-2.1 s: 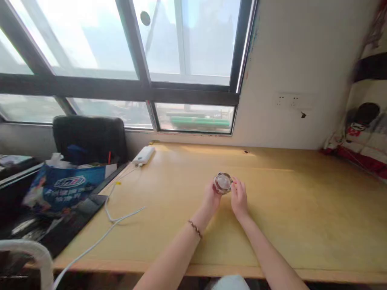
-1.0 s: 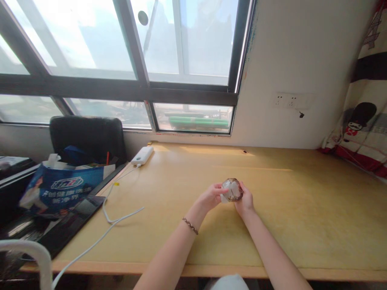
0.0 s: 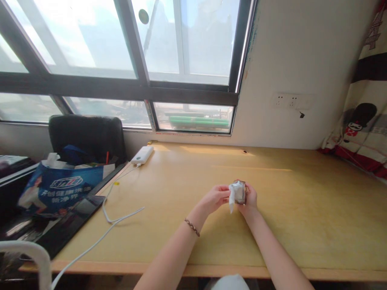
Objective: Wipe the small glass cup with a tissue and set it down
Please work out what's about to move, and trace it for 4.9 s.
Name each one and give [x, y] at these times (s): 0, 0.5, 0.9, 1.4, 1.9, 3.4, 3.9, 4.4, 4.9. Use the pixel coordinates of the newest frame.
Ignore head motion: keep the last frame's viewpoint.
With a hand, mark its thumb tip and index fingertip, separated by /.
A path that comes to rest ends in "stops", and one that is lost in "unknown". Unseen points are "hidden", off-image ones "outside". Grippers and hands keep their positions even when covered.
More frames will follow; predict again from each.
small glass cup: [239, 192] [237, 197] [234, 189] [231, 186] [230, 189] [234, 191] [240, 187] stops
white tissue: [233, 195] [228, 194] [229, 192] [232, 193] [224, 187] [228, 194] [229, 190] [234, 193] [228, 188]
left hand: [234, 193]/[236, 193] [231, 190]/[233, 193] [229, 187]/[232, 189] [230, 186]/[232, 190] [223, 183]/[223, 184] [231, 195]/[228, 201] [233, 193]/[232, 195] [237, 193]/[233, 201] [229, 188]/[228, 189]
right hand: [244, 183]/[239, 181] [241, 183]/[235, 184] [240, 179]/[229, 181] [235, 184]/[231, 176] [235, 186]/[231, 179] [240, 187]/[236, 181] [243, 186]/[243, 178] [248, 182]/[237, 181] [248, 182]/[236, 181]

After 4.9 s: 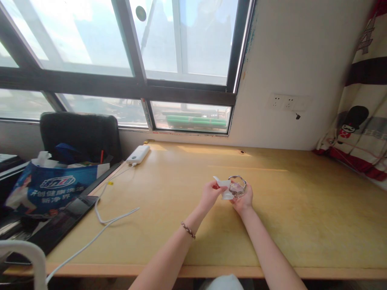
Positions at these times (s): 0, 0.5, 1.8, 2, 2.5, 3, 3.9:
white tissue: [224, 188] [227, 185] [222, 186] [223, 185] [219, 177] [231, 191] [223, 187]
left hand: [226, 188]/[224, 189] [224, 190]/[233, 188] [221, 188]/[220, 183] [221, 189]/[220, 181] [216, 184]/[219, 175] [225, 197]/[233, 192] [222, 187]/[225, 182]
right hand: [245, 182]/[233, 181] [240, 182]/[229, 183] [236, 183]/[229, 181] [238, 183]/[231, 181] [248, 182]/[235, 180] [239, 182]/[228, 186] [238, 182]/[230, 183]

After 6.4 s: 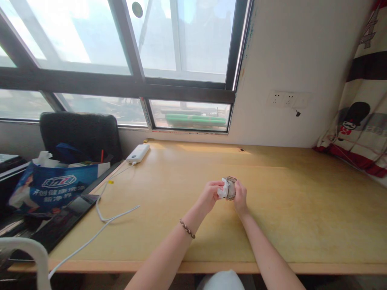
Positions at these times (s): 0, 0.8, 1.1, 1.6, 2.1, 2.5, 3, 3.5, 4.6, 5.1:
small glass cup: [230, 188] [229, 186] [231, 187] [231, 187] [233, 186] [229, 183] [224, 181] [224, 181] [227, 182] [231, 185]
white tissue: [223, 189] [221, 184] [215, 174] [230, 189] [229, 192] [220, 186] [217, 184] [209, 185] [227, 193] [229, 185]
left hand: [224, 191]/[227, 188] [222, 188]/[225, 180] [216, 182]/[220, 173] [220, 194]/[230, 196] [229, 191]/[234, 194] [223, 180]/[227, 184] [219, 179]/[222, 179] [217, 181]/[218, 179] [231, 191]/[229, 194] [228, 192]/[229, 191]
right hand: [238, 181]/[229, 180] [238, 182]/[230, 177] [242, 180]/[229, 179] [241, 181]/[229, 181] [241, 181]/[231, 181] [229, 183]/[232, 175] [223, 189]/[227, 174] [218, 191]/[230, 173] [235, 179]/[224, 179] [240, 178]/[229, 178]

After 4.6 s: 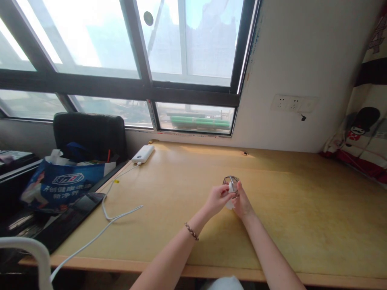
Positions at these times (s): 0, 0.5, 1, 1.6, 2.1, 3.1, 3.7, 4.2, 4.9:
white tissue: [230, 196] [233, 189] [232, 193] [235, 200] [235, 200] [234, 195] [225, 202] [222, 197] [221, 196]
left hand: [235, 194]/[232, 198] [232, 195]/[233, 194] [231, 196]/[233, 194] [238, 198]/[242, 191] [234, 197]/[236, 194] [233, 195]/[236, 194] [230, 187]/[231, 196] [224, 184]/[225, 190] [224, 183]/[226, 189]
right hand: [239, 182]/[227, 182] [244, 181]/[233, 181] [242, 182]/[232, 183] [243, 183]/[228, 184] [241, 184]/[229, 183] [239, 184]/[230, 185] [247, 184]/[234, 182] [238, 183]/[239, 175] [227, 189]/[230, 185]

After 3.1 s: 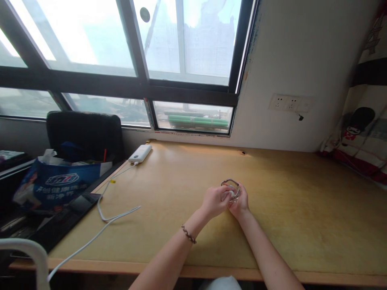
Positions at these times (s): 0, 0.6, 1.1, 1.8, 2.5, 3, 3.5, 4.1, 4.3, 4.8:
small glass cup: [231, 190] [236, 187] [225, 183] [226, 180] [273, 175] stops
white tissue: [232, 195] [223, 201] [220, 196] [219, 196] [226, 200] [227, 195] [227, 190] [228, 192] [226, 192] [230, 200]
left hand: [231, 195]/[234, 194] [228, 187]/[229, 196] [222, 184]/[223, 190] [222, 183]/[225, 189] [229, 188]/[231, 193] [228, 187]/[229, 189] [229, 192]/[228, 188] [221, 185]/[222, 185] [215, 180]/[215, 180] [228, 191]/[227, 190]
right hand: [237, 184]/[229, 185] [245, 183]/[232, 181] [236, 183]/[237, 174] [225, 189]/[228, 185] [273, 180]/[275, 179] [273, 178]/[275, 177] [248, 179]/[247, 173] [235, 184]/[233, 189] [232, 185]/[230, 185] [230, 189]/[229, 191]

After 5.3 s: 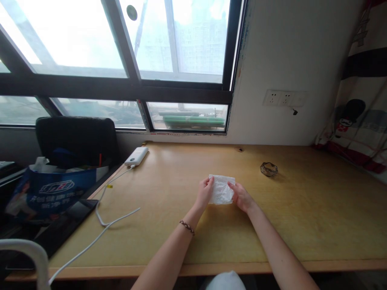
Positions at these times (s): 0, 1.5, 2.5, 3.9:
left hand: [215, 178]/[218, 182] [219, 183]/[220, 182] [216, 191]/[221, 189] [218, 181]/[219, 184]
right hand: [230, 183]/[225, 183] [233, 185]/[234, 177] [237, 178]/[232, 179] [231, 183]/[233, 187]

